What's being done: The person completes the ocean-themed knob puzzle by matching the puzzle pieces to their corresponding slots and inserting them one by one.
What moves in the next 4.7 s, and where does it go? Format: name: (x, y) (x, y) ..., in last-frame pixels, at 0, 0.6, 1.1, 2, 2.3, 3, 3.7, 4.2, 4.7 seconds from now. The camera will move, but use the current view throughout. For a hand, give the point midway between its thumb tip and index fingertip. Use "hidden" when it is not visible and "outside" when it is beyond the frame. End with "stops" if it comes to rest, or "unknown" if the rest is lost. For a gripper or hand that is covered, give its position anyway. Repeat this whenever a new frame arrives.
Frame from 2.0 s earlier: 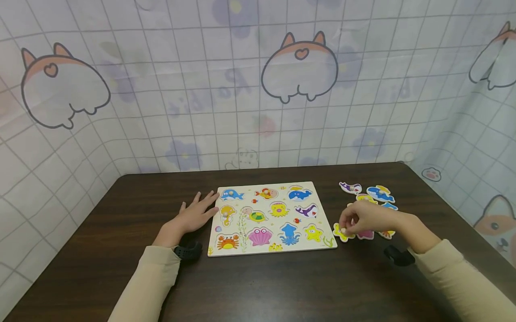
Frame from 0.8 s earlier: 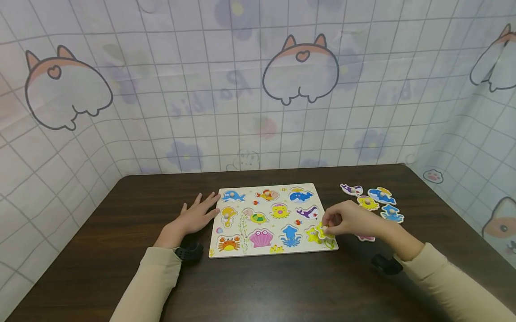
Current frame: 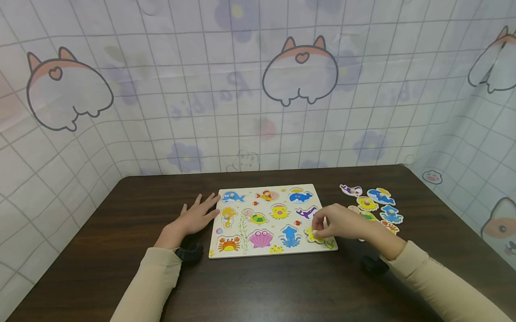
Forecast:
right hand: (312, 232) (310, 232) (311, 231) (310, 231) (315, 221) (336, 199) (357, 193) (360, 200) (360, 200)

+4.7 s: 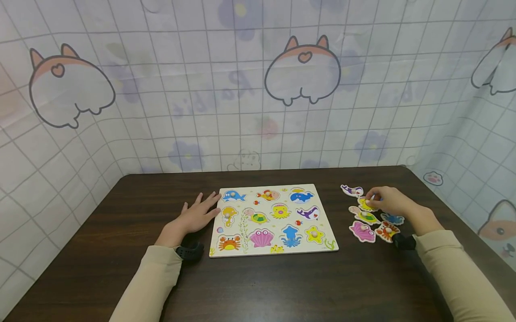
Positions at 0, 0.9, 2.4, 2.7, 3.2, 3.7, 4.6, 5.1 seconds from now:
round yellow sea creature puzzle piece: (368, 204) (349, 193) (295, 203) (289, 205) (280, 210) stops
right hand: (361, 201) (343, 191) (291, 200) (286, 203) (280, 208) stops

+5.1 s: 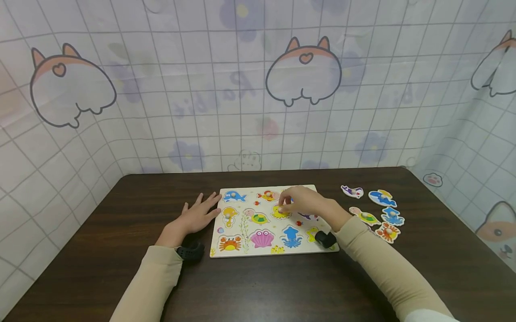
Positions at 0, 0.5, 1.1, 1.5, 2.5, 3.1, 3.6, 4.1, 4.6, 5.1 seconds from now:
purple whale puzzle piece: (352, 191) (352, 191) (352, 191) (352, 191) (352, 191) (351, 191) (350, 187) (342, 189) (335, 193) (326, 200)
right hand: (279, 208) (294, 194) (322, 182) (337, 185) (348, 190) (348, 190) (347, 188) (339, 188) (333, 193) (324, 200)

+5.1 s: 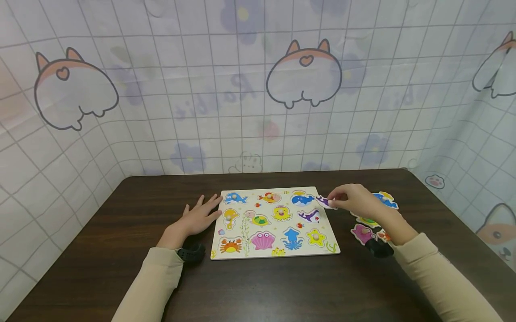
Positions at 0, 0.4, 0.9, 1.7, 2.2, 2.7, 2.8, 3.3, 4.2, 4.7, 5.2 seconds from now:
purple whale puzzle piece: (327, 202) (320, 208) (313, 213) (309, 216) stops
right hand: (325, 202) (319, 207) (313, 212) (310, 216) (308, 216) (307, 216) (307, 216) (308, 216) (324, 216) (342, 220) (360, 228)

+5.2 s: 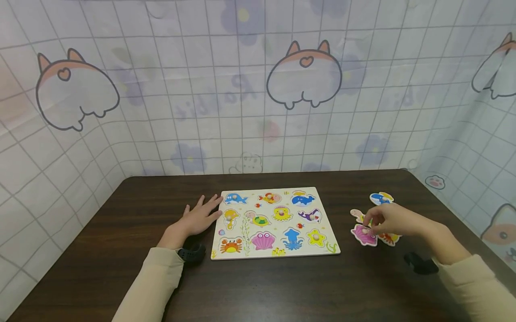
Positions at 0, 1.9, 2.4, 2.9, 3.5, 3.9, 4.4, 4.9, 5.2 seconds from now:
pink seashell puzzle piece: (364, 234) (359, 229) (337, 220) (312, 220) (289, 227) (278, 230) (266, 236) (263, 240) (263, 240)
right hand: (360, 229) (353, 226) (331, 217) (309, 219) (286, 223) (277, 226) (265, 232) (260, 236) (260, 236)

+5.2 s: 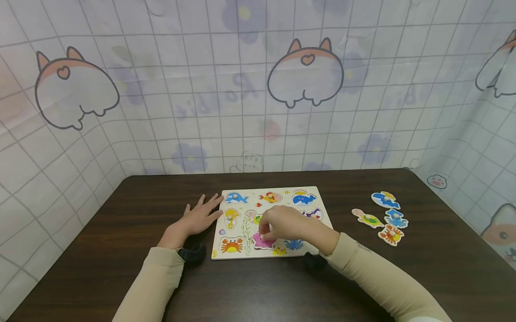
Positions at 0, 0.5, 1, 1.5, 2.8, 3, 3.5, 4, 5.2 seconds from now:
green turtle puzzle piece: (368, 218) (368, 218) (368, 218) (368, 218) (368, 218) (368, 218) (369, 220) (368, 217) (328, 199)
right hand: (260, 236) (260, 236) (259, 237) (260, 233) (334, 200) (344, 204) (360, 214) (359, 214) (323, 197)

